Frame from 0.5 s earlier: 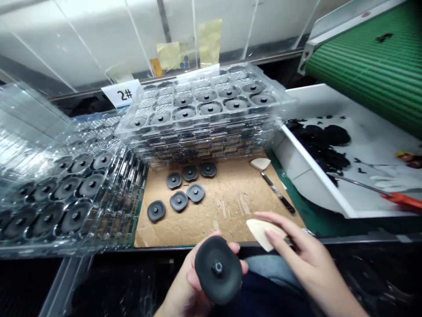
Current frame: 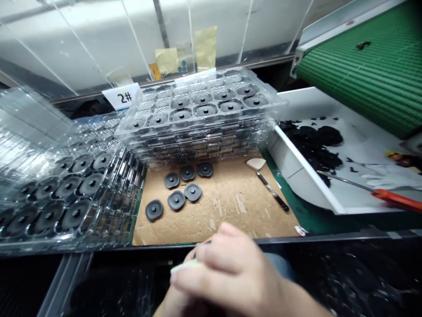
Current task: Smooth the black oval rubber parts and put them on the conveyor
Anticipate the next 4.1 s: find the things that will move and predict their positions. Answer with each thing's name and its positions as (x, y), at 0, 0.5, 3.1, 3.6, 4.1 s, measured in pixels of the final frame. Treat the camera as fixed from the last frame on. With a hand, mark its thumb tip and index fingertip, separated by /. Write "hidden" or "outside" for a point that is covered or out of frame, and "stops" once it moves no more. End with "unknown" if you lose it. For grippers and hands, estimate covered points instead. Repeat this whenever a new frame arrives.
white triangular sponge: (185, 268) (232, 226) (189, 243) (234, 218) (192, 219)
right hand: (209, 273)/(195, 268) (231, 224)/(217, 221) (216, 239)/(201, 239) (233, 222)/(224, 214) (212, 236)/(195, 226)

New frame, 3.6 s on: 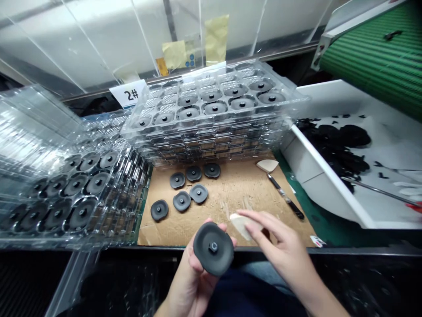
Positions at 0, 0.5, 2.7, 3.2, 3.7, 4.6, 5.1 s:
white triangular sponge: (242, 225) (196, 227) hidden hidden (238, 217) stops
right hand: (241, 231)/(231, 222) (219, 251)/(200, 238) unknown

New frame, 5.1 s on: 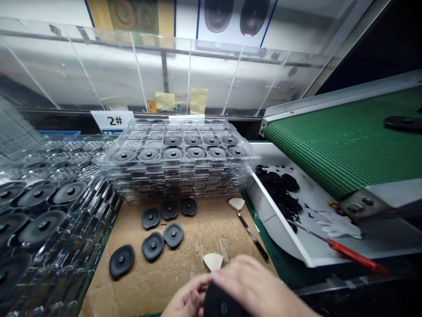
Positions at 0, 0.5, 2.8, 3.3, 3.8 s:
white triangular sponge: (213, 262) (213, 263) (216, 287) (231, 279) hidden
black oval rubber part: (223, 304) outside outside outside hidden
left hand: (196, 287)/(218, 282) (162, 308)/(183, 287) outside/(201, 303) outside/(206, 310) unknown
right hand: (232, 309)/(213, 277) (221, 277)/(215, 255) (219, 281)/(210, 274) (231, 286)/(223, 272) outside

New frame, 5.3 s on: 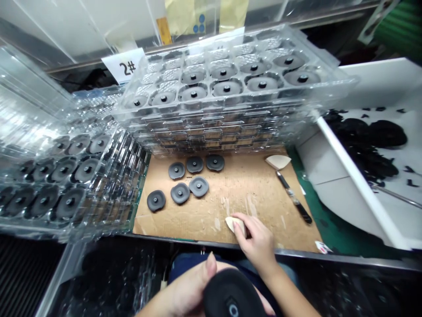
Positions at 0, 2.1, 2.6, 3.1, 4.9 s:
white triangular sponge: (235, 225) (233, 220) (233, 220) (233, 220) (234, 236)
black oval rubber part: hidden (359, 138) (298, 220) (212, 279) (225, 310)
right hand: (237, 223)/(232, 218) (350, 138)/(355, 131) (296, 239)/(300, 191) (241, 311)/(230, 232) (238, 240)/(222, 226)

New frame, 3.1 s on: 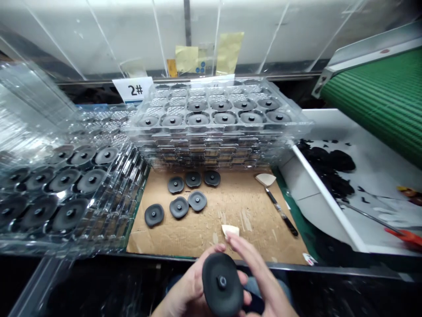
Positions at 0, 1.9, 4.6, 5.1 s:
white triangular sponge: (230, 232) (238, 244) (207, 307) (235, 245)
black oval rubber part: (222, 284) (236, 312) (221, 272) (217, 262)
left hand: (201, 286)/(225, 249) (216, 291)/(245, 277) (203, 270)/(216, 255) (201, 275)/(207, 234)
right hand: (249, 314)/(234, 240) (241, 248)/(227, 235) (231, 295)/(212, 289) (237, 248)/(227, 238)

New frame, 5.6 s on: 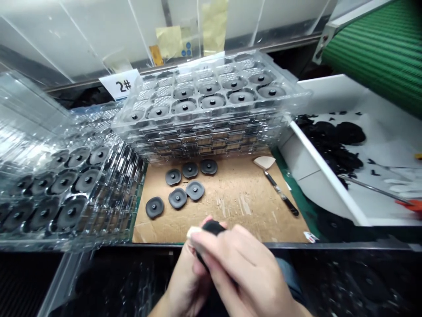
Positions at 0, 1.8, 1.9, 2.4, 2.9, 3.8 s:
white triangular sponge: (194, 233) (206, 231) (227, 220) (186, 249) (231, 266) (237, 215)
black oval rubber part: (211, 238) (211, 255) (203, 254) (208, 240) (211, 252) (223, 262)
left hand: (199, 257)/(209, 221) (190, 274)/(205, 232) (179, 275)/(194, 227) (191, 266)/(200, 228) (191, 277)/(198, 228) (229, 290)/(190, 238)
right hand: (222, 255)/(202, 239) (222, 237)/(201, 237) (230, 223)/(216, 218) (211, 270)/(191, 251) (238, 268)/(218, 262) (247, 249)/(239, 239)

